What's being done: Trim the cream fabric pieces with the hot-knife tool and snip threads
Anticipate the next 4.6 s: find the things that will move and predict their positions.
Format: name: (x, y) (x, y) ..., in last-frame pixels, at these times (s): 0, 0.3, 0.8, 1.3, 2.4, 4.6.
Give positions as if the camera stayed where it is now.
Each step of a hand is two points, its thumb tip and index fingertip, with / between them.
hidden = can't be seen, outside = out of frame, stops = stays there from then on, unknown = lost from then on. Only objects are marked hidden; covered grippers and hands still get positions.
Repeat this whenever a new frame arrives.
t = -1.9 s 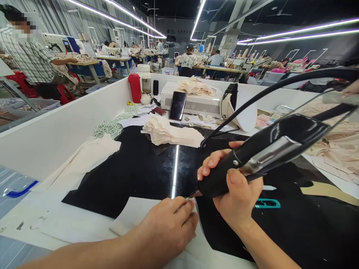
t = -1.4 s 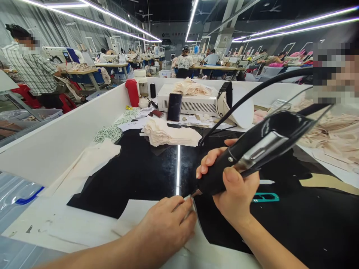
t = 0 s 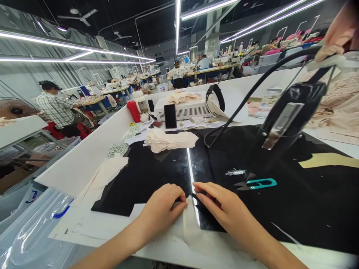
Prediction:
cream fabric piece: (178, 226) (180, 226) (180, 226) (181, 226) (183, 228) (186, 237)
left hand: (180, 202)/(182, 204) (181, 201)/(185, 206) (180, 201)/(184, 205) (192, 202)/(190, 199) (186, 203)/(188, 208) (191, 212)/(196, 208)
right hand: (198, 193)/(189, 188) (193, 197)/(186, 200) (189, 199)/(188, 202) (192, 199)/(189, 205) (189, 201)/(188, 210) unknown

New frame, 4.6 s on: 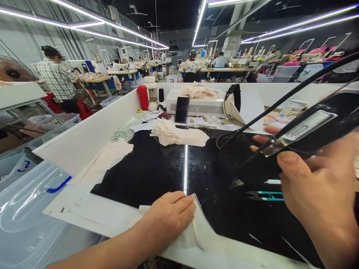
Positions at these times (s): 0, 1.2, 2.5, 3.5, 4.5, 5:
black hot-knife tool: hidden (271, 154) (292, 152) (301, 163) (308, 167) (299, 162)
cream fabric piece: (182, 232) (185, 236) (172, 216) (170, 202) (169, 201) (169, 199)
left hand: (191, 209)/(195, 206) (193, 215)/(198, 210) (175, 198)/(180, 193) (211, 223)/(207, 210) (206, 224)/(206, 213) (202, 223)/(202, 214)

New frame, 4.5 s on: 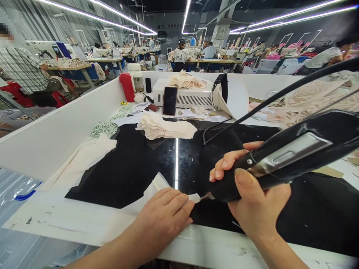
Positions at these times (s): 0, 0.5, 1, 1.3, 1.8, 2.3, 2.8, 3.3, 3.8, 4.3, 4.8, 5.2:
black hot-knife tool: (286, 155) (274, 151) (261, 149) (270, 152) (268, 161) (276, 161) (275, 144) (252, 142) (241, 138) (233, 138) (224, 136) (223, 137)
cream fabric piece: (157, 197) (157, 194) (158, 195) (158, 194) (157, 193) (157, 192) (174, 196) (170, 213) (164, 208) (163, 206) (161, 207) (159, 207)
left hand: (194, 215)/(194, 204) (189, 214)/(190, 206) (192, 213)/(193, 206) (191, 213)/(192, 207) (191, 213)/(191, 205) (190, 212)/(191, 205) (172, 202)/(178, 196) (172, 196)/(171, 201) (183, 198)/(189, 181) (177, 198)/(185, 179) (174, 194)/(182, 184) (173, 194)/(180, 185)
right hand: (230, 163)/(244, 149) (227, 158)/(242, 144) (213, 157)/(228, 146) (223, 156)/(240, 145) (224, 168)/(235, 151) (234, 166)/(247, 148) (227, 149)/(243, 140) (216, 146)/(226, 138) (204, 145)/(216, 140) (201, 142)/(212, 137) (194, 142)/(207, 141) (194, 142)/(206, 141)

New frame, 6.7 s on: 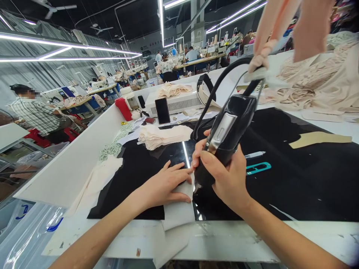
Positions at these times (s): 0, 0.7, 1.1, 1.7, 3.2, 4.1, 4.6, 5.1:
black hot-knife tool: (225, 136) (219, 141) (217, 143) (229, 139) (249, 166) (208, 124) (214, 122) (214, 126)
cream fabric piece: (178, 215) (180, 225) (176, 201) (176, 194) (185, 205) (188, 206) stops
left hand: (189, 204)/(193, 186) (187, 203)/(190, 204) (173, 199)/(185, 201) (170, 182)/(181, 182) (183, 185)/(191, 185) (186, 186)/(194, 183) (185, 185)/(193, 185) (183, 185)/(191, 186)
right hand: (193, 151)/(203, 141) (187, 153)/(199, 145) (189, 153)/(203, 145) (199, 152)/(212, 139) (246, 168)/(243, 146) (184, 133)/(200, 123) (191, 136)/(203, 124) (189, 137)/(202, 126)

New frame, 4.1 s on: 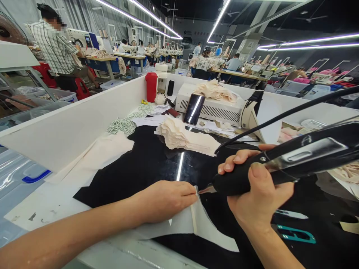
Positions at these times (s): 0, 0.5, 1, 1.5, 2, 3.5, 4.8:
black hot-knife tool: (289, 161) (304, 164) (302, 170) (328, 177) (318, 174) outside outside
cream fabric piece: (182, 223) (183, 221) (182, 219) (184, 219) (183, 220) (168, 200) (166, 205)
left hand: (188, 200)/(196, 201) (187, 198)/(194, 201) (184, 197)/(192, 202) (186, 206)/(192, 212) (185, 207)/(193, 211) (187, 212)/(194, 218) (196, 239)/(199, 225)
right hand: (241, 154)/(260, 149) (248, 162)/(269, 153) (248, 163)/(264, 155) (260, 170)/(276, 160) (251, 169)/(266, 159) (299, 215)/(309, 192) (274, 196)/(287, 181)

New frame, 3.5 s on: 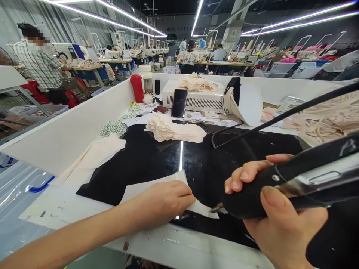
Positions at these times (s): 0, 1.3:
black hot-knife tool: (309, 179) (304, 168)
left hand: (184, 202)/(192, 206) (194, 225)/(197, 212)
right hand: (257, 180)/(271, 161) (240, 169)/(255, 155)

